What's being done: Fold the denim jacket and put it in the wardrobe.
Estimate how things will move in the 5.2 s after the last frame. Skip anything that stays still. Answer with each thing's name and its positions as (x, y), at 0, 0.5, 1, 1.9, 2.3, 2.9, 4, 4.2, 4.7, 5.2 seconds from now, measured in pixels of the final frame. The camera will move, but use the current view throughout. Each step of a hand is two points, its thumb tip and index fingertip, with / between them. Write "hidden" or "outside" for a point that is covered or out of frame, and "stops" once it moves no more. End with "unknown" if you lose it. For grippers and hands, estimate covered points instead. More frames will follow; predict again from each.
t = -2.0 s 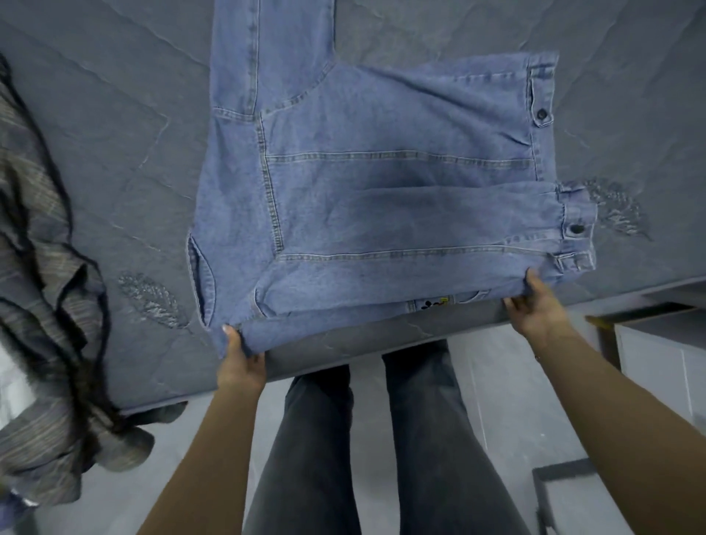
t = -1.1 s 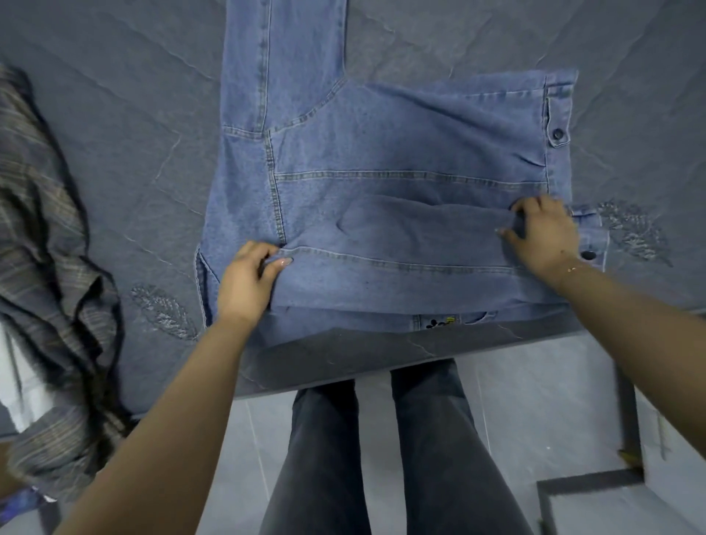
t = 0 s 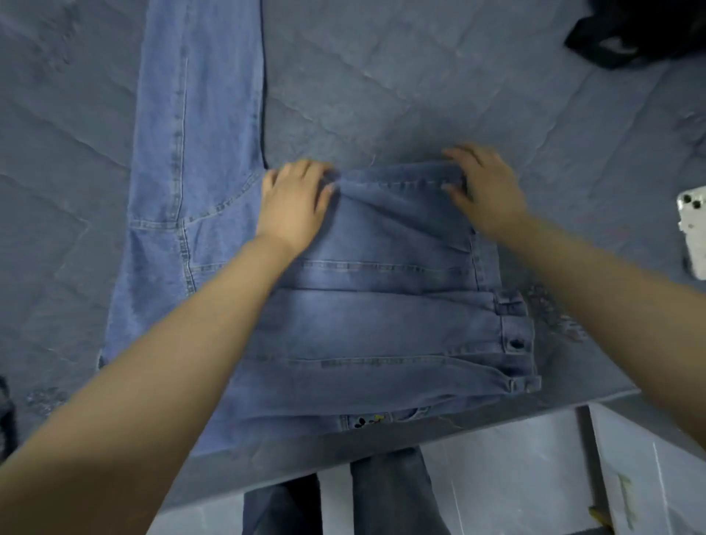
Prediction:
blue denim jacket: (320, 298) (327, 290) (328, 285) (320, 349) (320, 355) (311, 346) (275, 365) (288, 363) (296, 366) (298, 374)
left hand: (330, 184)/(328, 172) (307, 184)/(294, 181) (302, 174)/(298, 181) (300, 345)/(309, 341) (345, 350)/(356, 324) (368, 325)/(366, 285) (132, 349)/(143, 326) (139, 365)/(169, 314) (152, 373)/(189, 347) (157, 407)/(186, 361)
right hand: (448, 187)/(452, 157) (457, 182)/(464, 162) (457, 156)/(459, 144) (496, 330)/(478, 328) (446, 356)/(433, 327) (425, 307)/(440, 270) (288, 417)/(298, 391) (307, 423)/(316, 410) (318, 327)/(326, 357) (469, 406)/(475, 361)

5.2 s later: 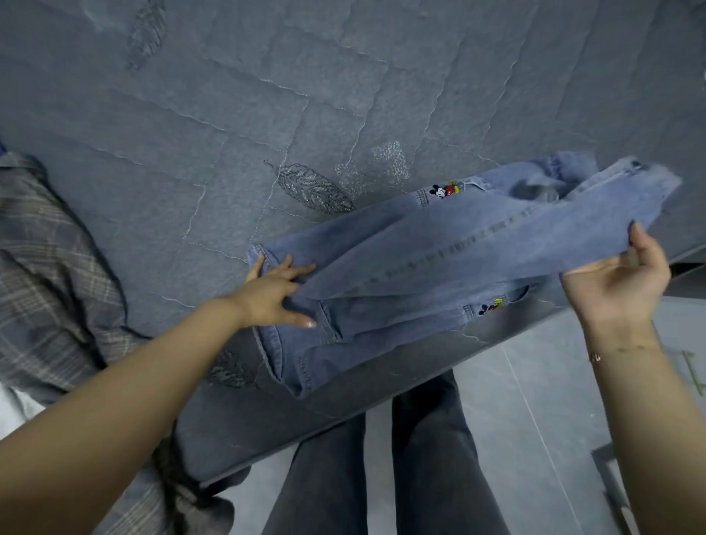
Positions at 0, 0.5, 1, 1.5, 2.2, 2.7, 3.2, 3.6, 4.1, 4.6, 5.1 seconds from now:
blue denim jacket: (441, 259) (442, 262) (437, 262) (432, 263) (444, 263) (437, 260) (434, 261) (425, 262) (482, 253) (492, 257) (407, 308)
left hand: (314, 323)/(315, 293) (328, 266)/(320, 270) (341, 253)/(336, 242) (385, 275)/(390, 283) (409, 277)/(405, 292) (393, 257)/(385, 262) (472, 252)/(463, 216) (474, 276)/(464, 229) (594, 153)/(558, 153) (606, 158)/(584, 159) (378, 237)/(398, 215)
right hand: (616, 225)/(601, 203) (563, 200)/(546, 207) (553, 236)/(553, 232) (555, 215)/(543, 230) (576, 214)/(570, 181) (563, 206)/(567, 181) (557, 191)/(544, 156) (537, 207)/(524, 178) (632, 258)/(622, 259) (633, 240)/(618, 240) (447, 357)/(462, 332)

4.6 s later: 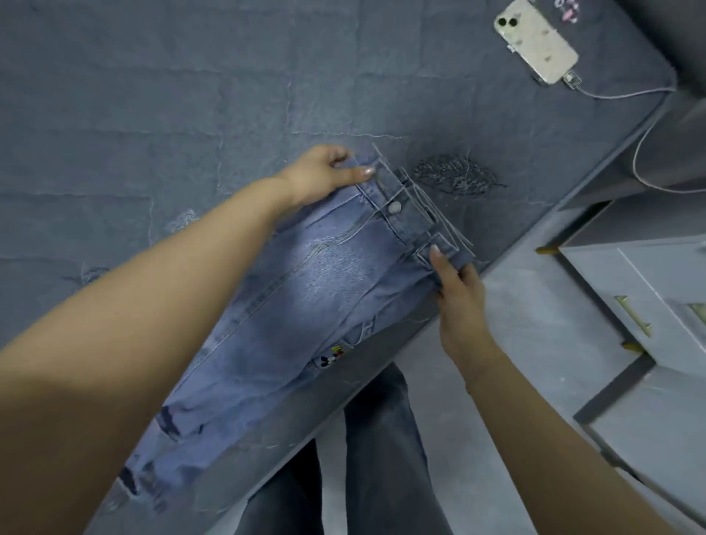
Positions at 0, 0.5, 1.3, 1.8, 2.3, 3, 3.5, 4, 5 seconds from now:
blue denim jacket: (292, 314) (112, 456) (167, 393) (129, 420) (94, 448) (168, 385) (167, 386) (165, 382) (172, 374)
left hand: (371, 174)/(364, 175) (75, 379)/(85, 350) (75, 410)/(52, 399) (51, 419)/(45, 366) outside (104, 477)/(89, 491) (69, 388)/(71, 375) (76, 320)/(72, 334) (147, 340)/(143, 304)
right hand: (430, 250)/(431, 248) (148, 509)/(164, 471) (179, 500)/(137, 460) (149, 504)/(115, 473) (164, 344)/(177, 337) (234, 450)/(243, 467) (248, 348)/(247, 354) (265, 304)/(254, 317) (197, 328)/(204, 293)

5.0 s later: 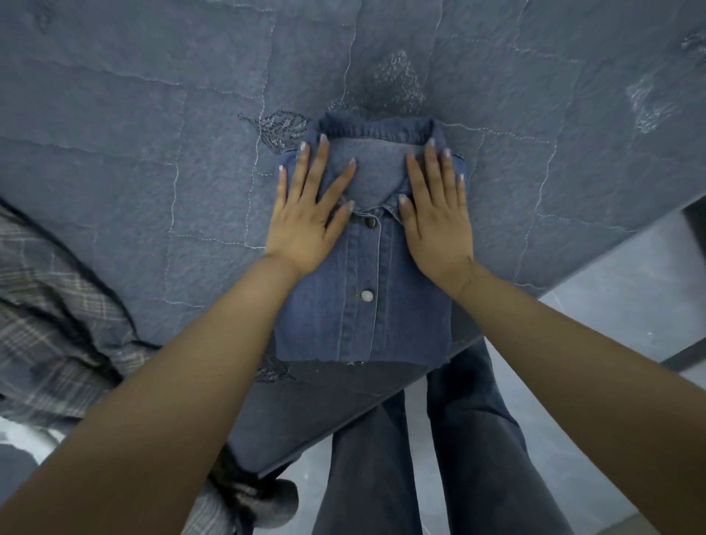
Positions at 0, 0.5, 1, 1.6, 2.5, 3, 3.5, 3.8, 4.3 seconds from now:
blue denim jacket: (368, 245) (369, 250) (366, 256) (380, 273) hidden hidden hidden hidden hidden
left hand: (348, 201)/(345, 159) (290, 351)/(291, 341) (287, 353)/(284, 353) (343, 287)/(334, 267) unknown
right hand: (408, 195)/(420, 154) (432, 359)/(438, 344) (434, 354)/(440, 362) (425, 281)/(437, 253) unknown

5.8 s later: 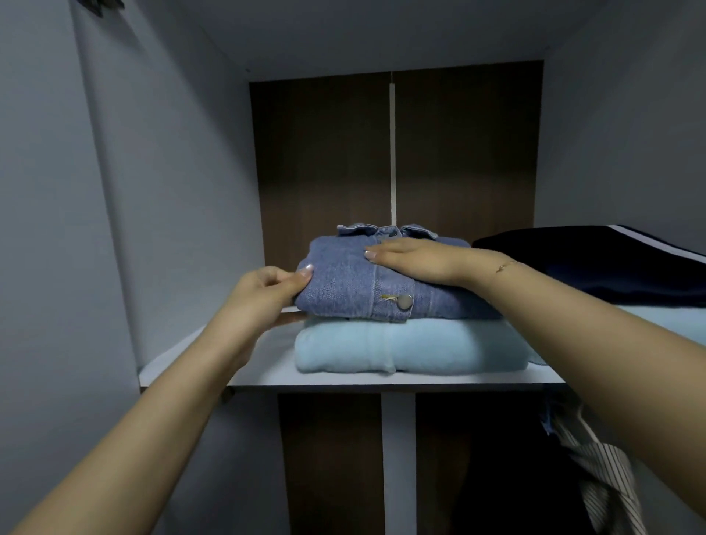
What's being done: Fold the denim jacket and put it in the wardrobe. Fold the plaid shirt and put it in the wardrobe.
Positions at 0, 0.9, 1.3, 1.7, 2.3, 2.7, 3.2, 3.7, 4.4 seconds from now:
blue denim jacket: (392, 278) (455, 311) hidden hidden hidden hidden hidden hidden hidden
left hand: (312, 267)/(304, 286) outside unknown
right hand: (366, 251)/(359, 252) outside unknown

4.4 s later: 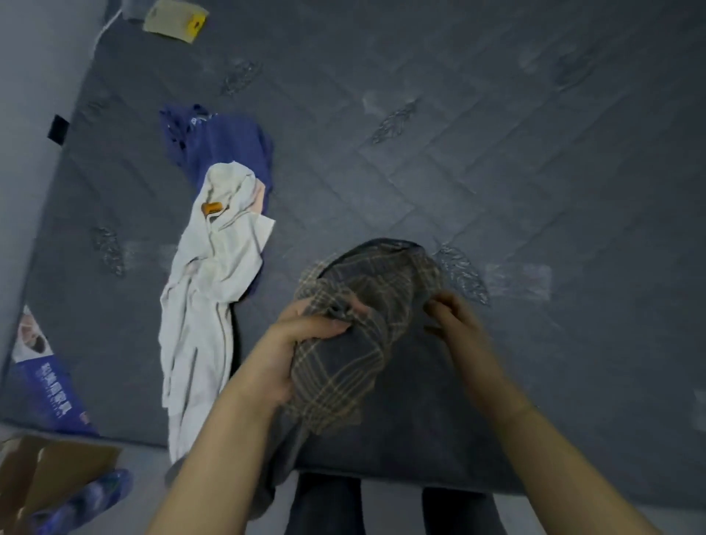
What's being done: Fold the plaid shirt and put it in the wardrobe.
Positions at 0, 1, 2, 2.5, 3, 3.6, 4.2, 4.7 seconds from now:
gray plaid shirt: (347, 336) outside hidden hidden hidden hidden (601, 345) (481, 321)
left hand: (348, 341)/(364, 315) outside unknown

